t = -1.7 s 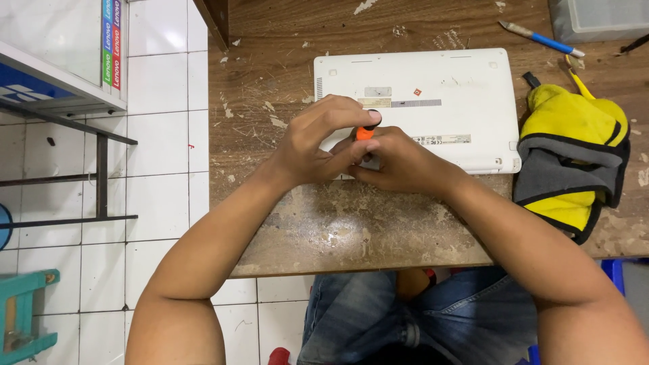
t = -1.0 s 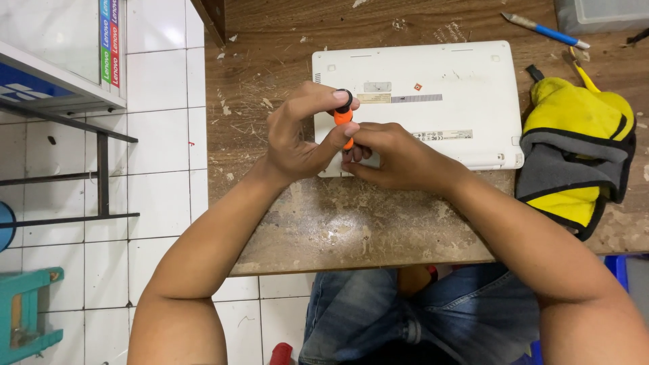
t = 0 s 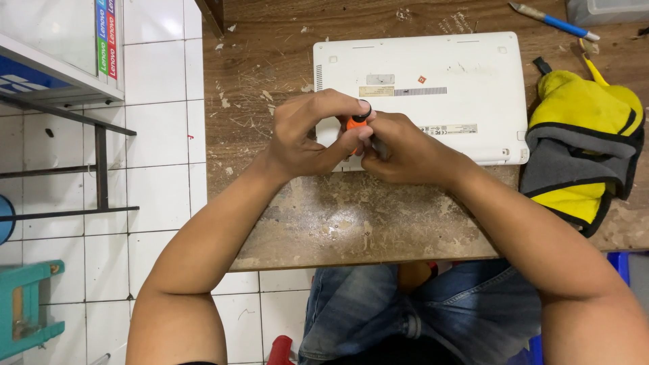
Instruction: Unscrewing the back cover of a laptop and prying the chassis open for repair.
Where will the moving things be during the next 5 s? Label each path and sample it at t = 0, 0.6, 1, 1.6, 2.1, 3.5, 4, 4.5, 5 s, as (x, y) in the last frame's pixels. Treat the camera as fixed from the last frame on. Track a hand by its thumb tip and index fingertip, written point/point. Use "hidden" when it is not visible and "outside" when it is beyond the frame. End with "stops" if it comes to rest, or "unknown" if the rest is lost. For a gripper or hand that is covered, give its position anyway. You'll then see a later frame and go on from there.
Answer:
left hand: (373, 128)/(371, 107) (368, 126)/(369, 109) (370, 133)/(373, 117) (371, 133)/(371, 116) (372, 133)/(372, 118) (380, 151)/(358, 116) (373, 147)/(358, 113) (375, 140)/(360, 100) (372, 127)/(361, 86)
right hand: (362, 153)/(358, 150) (354, 168)/(353, 161) (346, 163)/(351, 161) (348, 161)/(357, 159) (347, 162)/(353, 159) (355, 150)/(352, 152) (352, 152)/(351, 148) (354, 150)/(340, 144) (355, 149)/(346, 139)

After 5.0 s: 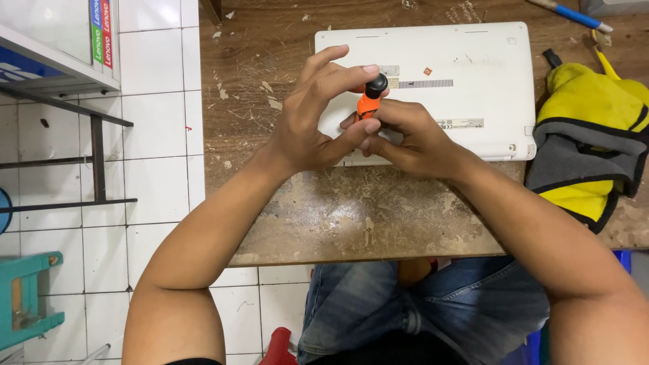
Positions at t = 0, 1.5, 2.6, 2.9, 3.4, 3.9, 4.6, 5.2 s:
white laptop: (424, 94) (424, 94) (425, 94) (422, 93) (357, 95) (337, 99) stops
orange and black screwdriver: (368, 105) (335, 88) (415, 147) (417, 145) (418, 148) (417, 159) (402, 125) (478, 78)
left hand: (377, 119)/(367, 77) (340, 91)/(308, 63) (400, 143)/(437, 132) (414, 145)/(434, 126) (404, 145)/(429, 129) (410, 140)/(446, 145) (410, 136)/(391, 109) (413, 158)/(422, 125)
right hand: (359, 143)/(350, 132) (373, 134)/(360, 117) (483, 73)/(504, 62) (479, 62)/(531, 42) (425, 66)/(458, 47) (417, 78)/(423, 45) (408, 141)/(398, 116) (456, 112)/(503, 24)

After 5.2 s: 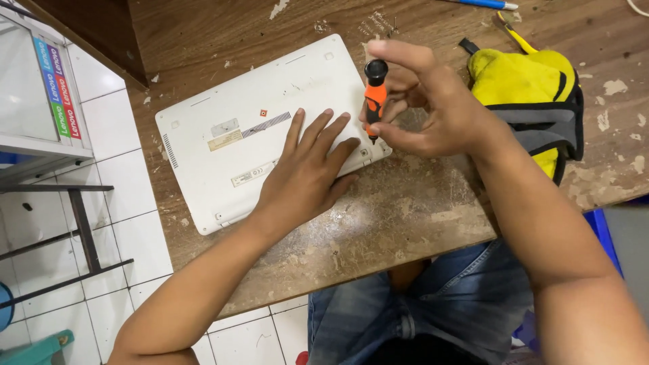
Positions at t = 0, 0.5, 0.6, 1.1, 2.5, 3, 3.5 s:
orange and black screwdriver: (375, 100) (367, 120) (366, 122) (378, 127) (367, 140) (372, 135) (359, 139)
left hand: (355, 176)/(354, 145) (351, 177)/(355, 148) (350, 177)/(354, 147) (349, 180)/(355, 143) (366, 164)/(375, 116) (374, 150)/(381, 138) (370, 145)/(349, 135)
right hand: (371, 132)/(375, 51) (363, 141)/(355, 97) (361, 143)/(355, 99) (362, 151)/(370, 108) (364, 154)/(359, 137) (363, 144)/(357, 126) (340, 142)/(328, 127)

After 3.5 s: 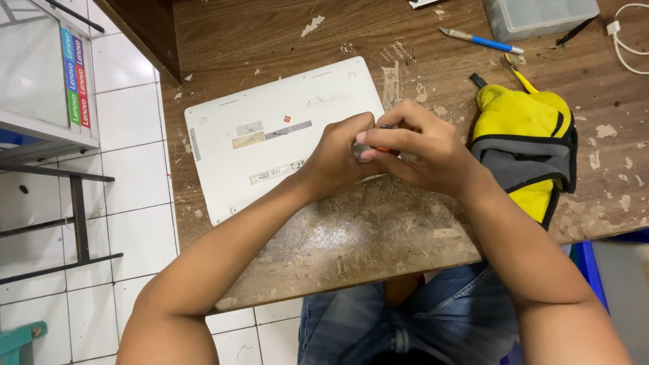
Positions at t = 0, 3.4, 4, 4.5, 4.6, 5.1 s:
orange and black screwdriver: (379, 150) (398, 137) stops
left hand: (387, 158)/(368, 147) (520, 254)/(451, 279) (379, 157)/(398, 131) (381, 156)/(401, 144) (383, 155)/(402, 142) (392, 160)/(394, 147)
right hand: (365, 150)/(357, 135) (386, 130)/(381, 112) (389, 138)/(379, 117) (397, 139)/(379, 119) (400, 138)/(380, 118) (393, 138)/(376, 125)

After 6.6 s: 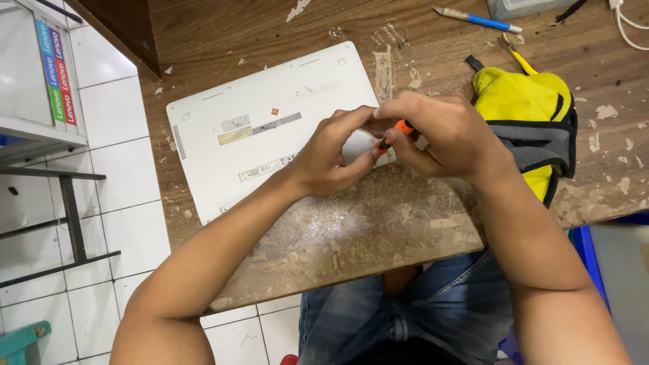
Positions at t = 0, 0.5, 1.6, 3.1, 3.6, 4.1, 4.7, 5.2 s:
left hand: (377, 148)/(399, 128) (402, 156)/(395, 134) (391, 156)/(391, 148) (392, 153)/(377, 144) stops
right hand: (389, 129)/(374, 118) (379, 127)/(373, 116) (381, 136)/(370, 126) (375, 137)/(369, 125) (384, 131)/(372, 118) (382, 129)/(380, 118) (385, 132)/(377, 117) (380, 134)/(381, 117)

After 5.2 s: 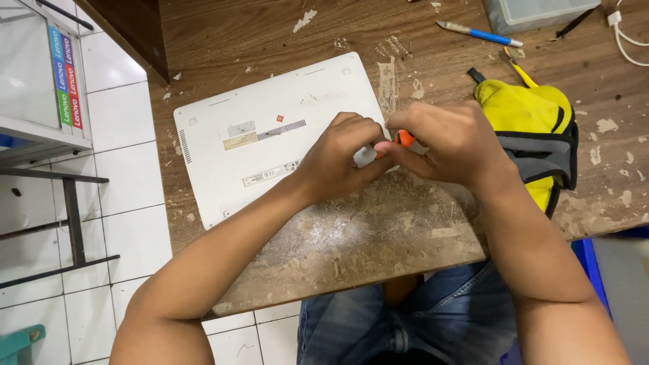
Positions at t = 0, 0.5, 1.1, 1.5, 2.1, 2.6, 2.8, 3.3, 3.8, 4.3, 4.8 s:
right hand: (383, 142)/(384, 126) (389, 146)/(379, 131) (379, 148)/(384, 136) (386, 149)/(376, 140) (386, 146)/(380, 138) (391, 151)/(380, 143) (391, 145)/(379, 127) (391, 141)/(384, 128) stops

